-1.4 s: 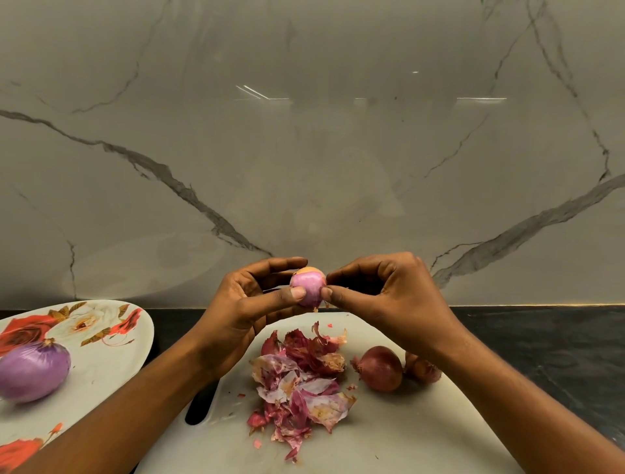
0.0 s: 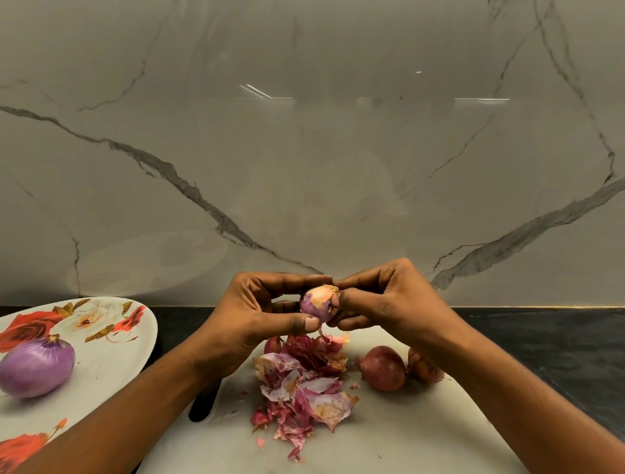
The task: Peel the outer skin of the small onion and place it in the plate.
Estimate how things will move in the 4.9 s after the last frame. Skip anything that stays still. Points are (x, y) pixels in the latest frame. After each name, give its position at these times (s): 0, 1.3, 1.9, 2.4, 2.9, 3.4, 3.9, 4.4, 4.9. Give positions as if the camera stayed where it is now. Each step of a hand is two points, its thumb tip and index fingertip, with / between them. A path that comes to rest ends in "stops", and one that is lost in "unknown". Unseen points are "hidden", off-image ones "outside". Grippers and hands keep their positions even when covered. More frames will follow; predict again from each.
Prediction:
small partly peeled red onion: (319, 303) (311, 296) (312, 297) (311, 291) (310, 296) (314, 301) (314, 297) (318, 290) (321, 301)
left hand: (311, 323)/(320, 283) (314, 320)/(311, 279) (315, 322)/(312, 282) (311, 316)/(308, 273) (314, 320)/(309, 278) (318, 325)/(315, 283) (315, 318)/(315, 281) (315, 299)/(312, 271) (311, 312)/(318, 281)

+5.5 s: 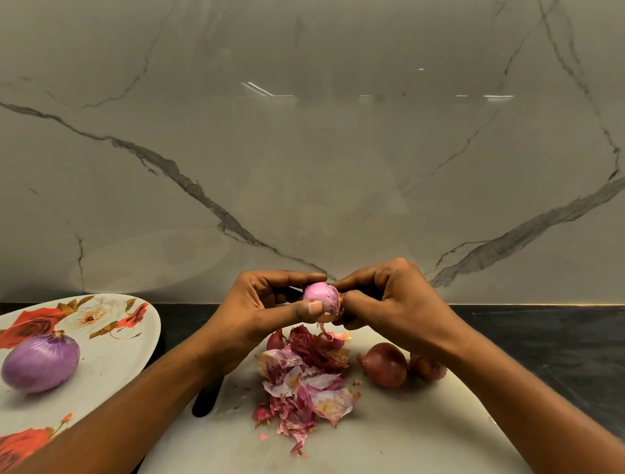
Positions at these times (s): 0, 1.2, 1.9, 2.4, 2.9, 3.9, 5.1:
small partly peeled red onion: (321, 301) (313, 292) (313, 292) (311, 285) (308, 279) (317, 295) (306, 280)
left hand: (314, 308)/(321, 279) (312, 302)/(312, 272) (312, 300)/(311, 275) (305, 295)/(308, 268) (302, 286)/(304, 262) (314, 310)/(311, 252) (314, 299)/(307, 261)
right hand: (342, 294)/(329, 291) (337, 290)/(331, 278) (338, 288)/(332, 278) (336, 290)/(332, 280) (350, 276)/(345, 275) (344, 287)/(334, 282) (344, 286)/(337, 282)

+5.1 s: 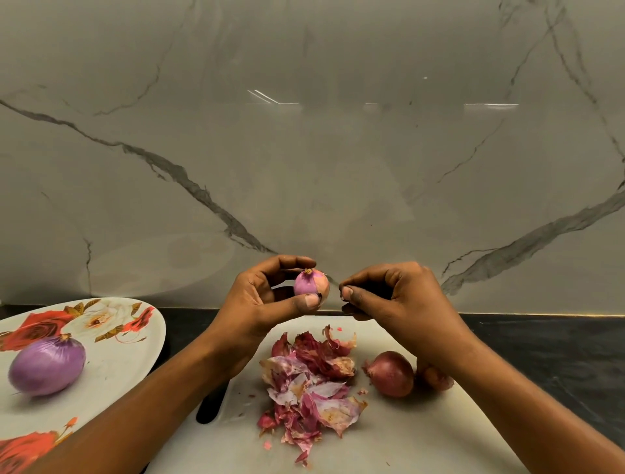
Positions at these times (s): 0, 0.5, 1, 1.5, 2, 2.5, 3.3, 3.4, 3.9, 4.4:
small partly peeled red onion: (311, 286) (323, 304) (324, 304) (321, 310) (316, 307) (315, 295) (310, 283) (313, 286) (325, 298) (325, 294)
left hand: (320, 305)/(313, 267) (327, 329)/(326, 285) (327, 332)/(326, 287) (329, 334)/(325, 288) (331, 331)/(319, 286) (326, 318)/(314, 278) (299, 276)/(307, 264) (305, 280)/(308, 266) (321, 305)/(318, 279) (323, 295)/(315, 277)
right hand: (350, 293)/(343, 289) (337, 304)/(332, 289) (340, 306)/(331, 292) (336, 308)/(325, 295) (338, 305)/(333, 303) (346, 295)/(347, 299) (349, 300)/(351, 302) (348, 304)/(345, 295) (341, 300)/(338, 282) (349, 301)/(340, 284)

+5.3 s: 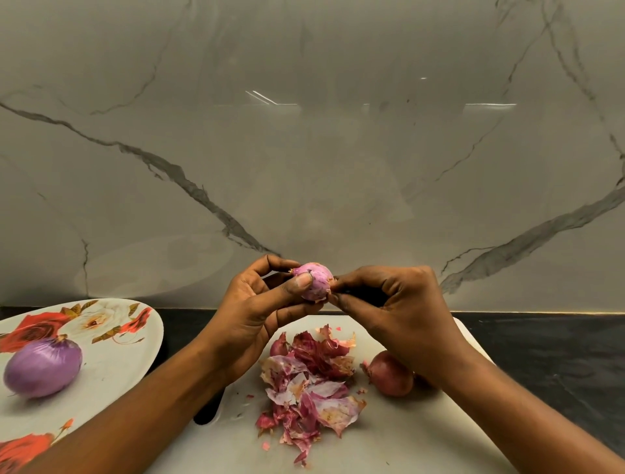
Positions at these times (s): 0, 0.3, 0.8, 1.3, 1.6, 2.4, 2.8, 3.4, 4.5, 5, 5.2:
left hand: (307, 278)/(302, 265) (307, 275)/(300, 265) (300, 274)/(298, 259) (312, 306)/(316, 260) (311, 301)/(318, 264) (316, 299)/(317, 260) (308, 304)/(316, 263) (299, 274)/(316, 264) (303, 281)/(318, 265) stops
right hand: (339, 297)/(331, 284) (338, 293)/(332, 271) (341, 290)/(334, 276) (342, 289)/(335, 285) (342, 294)/(337, 285) (344, 294)/(341, 282) (346, 291)/(345, 280) (347, 283)/(342, 273) (342, 296)/(335, 266) stops

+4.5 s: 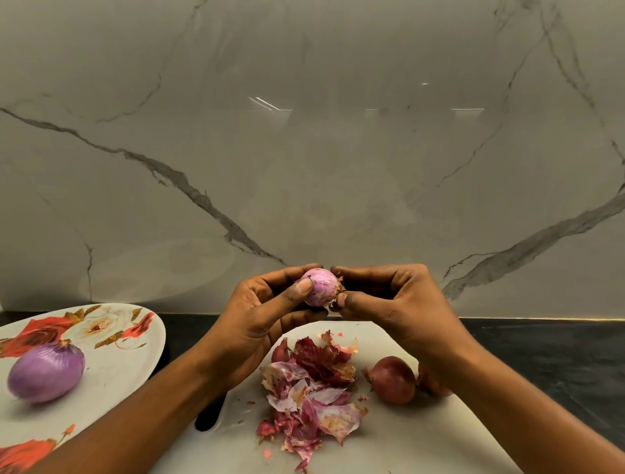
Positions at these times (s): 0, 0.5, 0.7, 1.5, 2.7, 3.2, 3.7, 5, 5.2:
right hand: (343, 301)/(336, 272) (342, 300)/(335, 275) (340, 298)/(335, 272) (347, 303)/(340, 294) (346, 293)/(339, 281) (344, 298)/(340, 291) (355, 291)/(351, 292) (348, 300)/(341, 290) (352, 295)/(342, 288)

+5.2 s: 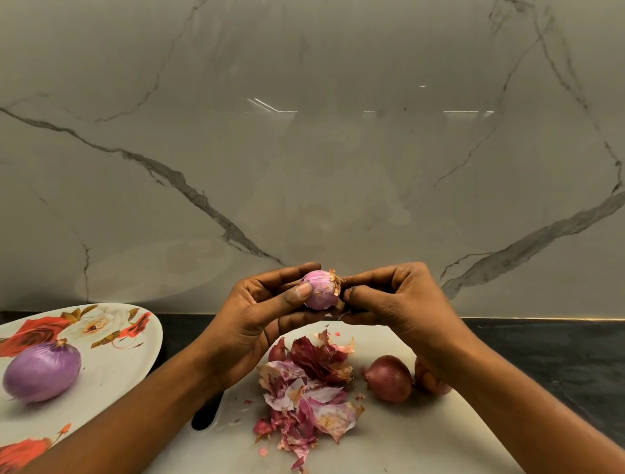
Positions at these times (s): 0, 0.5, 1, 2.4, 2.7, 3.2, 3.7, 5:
right hand: (349, 294)/(339, 287) (341, 298)/(337, 290) (354, 286)/(352, 288) (343, 293)/(339, 285) (341, 289)/(341, 284) (351, 284)/(342, 282) (344, 289)/(339, 279) (355, 287)/(352, 288)

